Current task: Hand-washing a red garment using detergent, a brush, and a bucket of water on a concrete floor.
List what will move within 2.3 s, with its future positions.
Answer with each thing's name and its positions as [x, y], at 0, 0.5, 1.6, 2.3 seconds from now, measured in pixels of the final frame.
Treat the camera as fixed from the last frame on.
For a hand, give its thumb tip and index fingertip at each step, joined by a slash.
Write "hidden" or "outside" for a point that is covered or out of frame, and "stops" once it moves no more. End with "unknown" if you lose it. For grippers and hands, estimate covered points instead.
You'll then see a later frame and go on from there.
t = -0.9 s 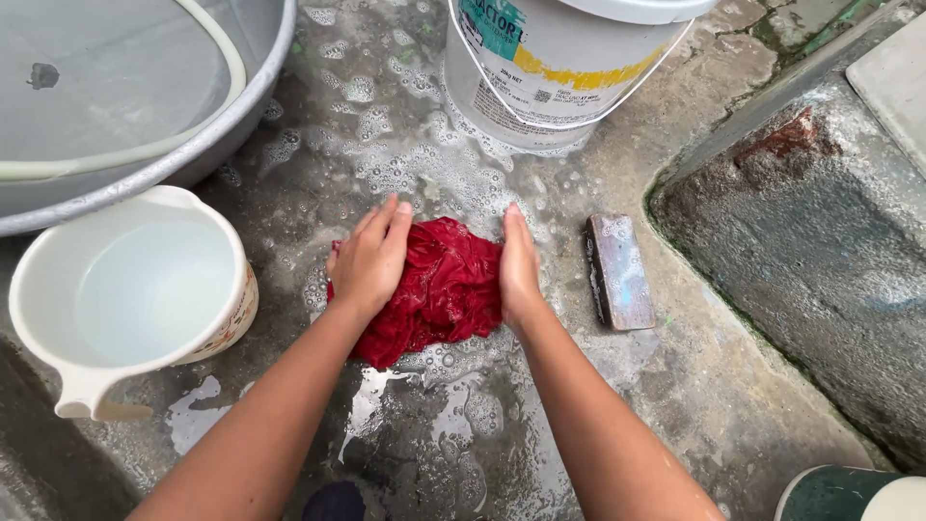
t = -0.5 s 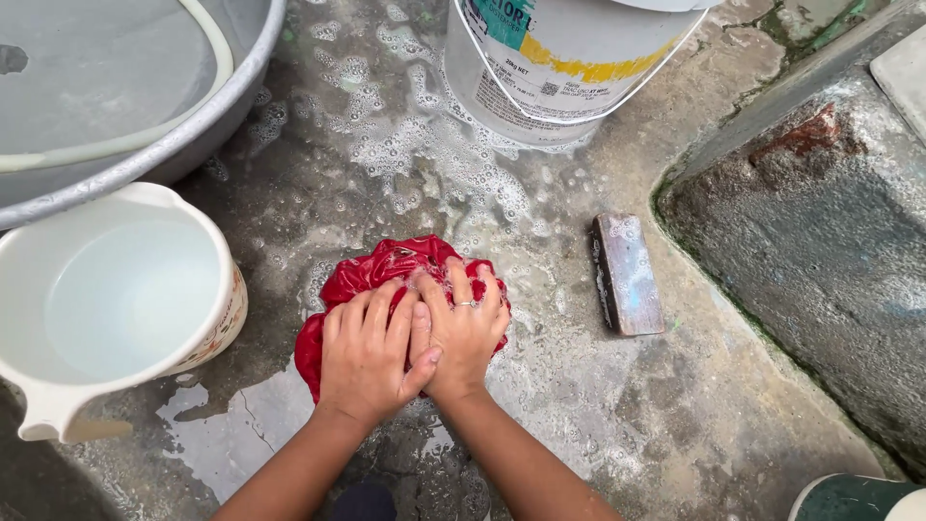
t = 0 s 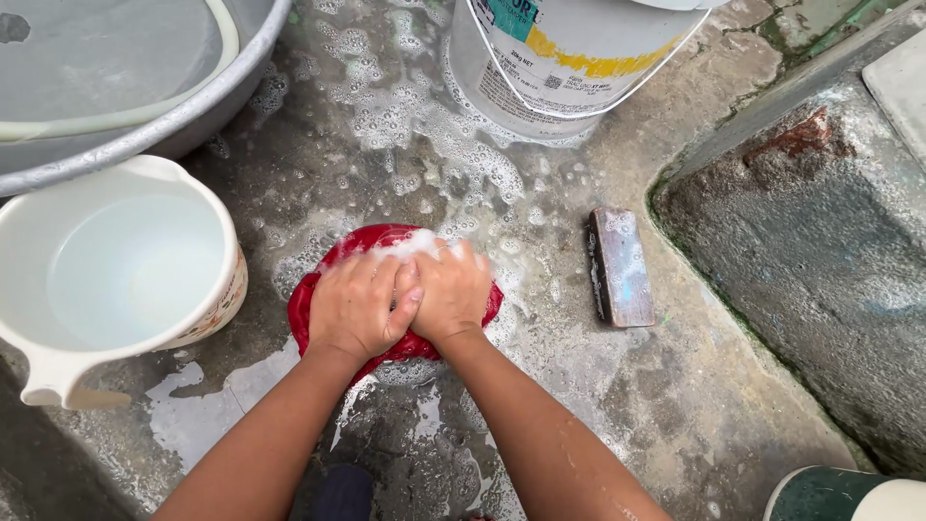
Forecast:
red garment: [394, 297] [390, 286] [394, 346] [377, 304]
left hand: [418, 288]/[396, 275] [360, 214]/[375, 233] [421, 355]/[395, 310] [360, 236]/[361, 259]
right hand: [408, 266]/[417, 269] [375, 220]/[399, 235] [400, 335]/[414, 303] [366, 240]/[395, 256]

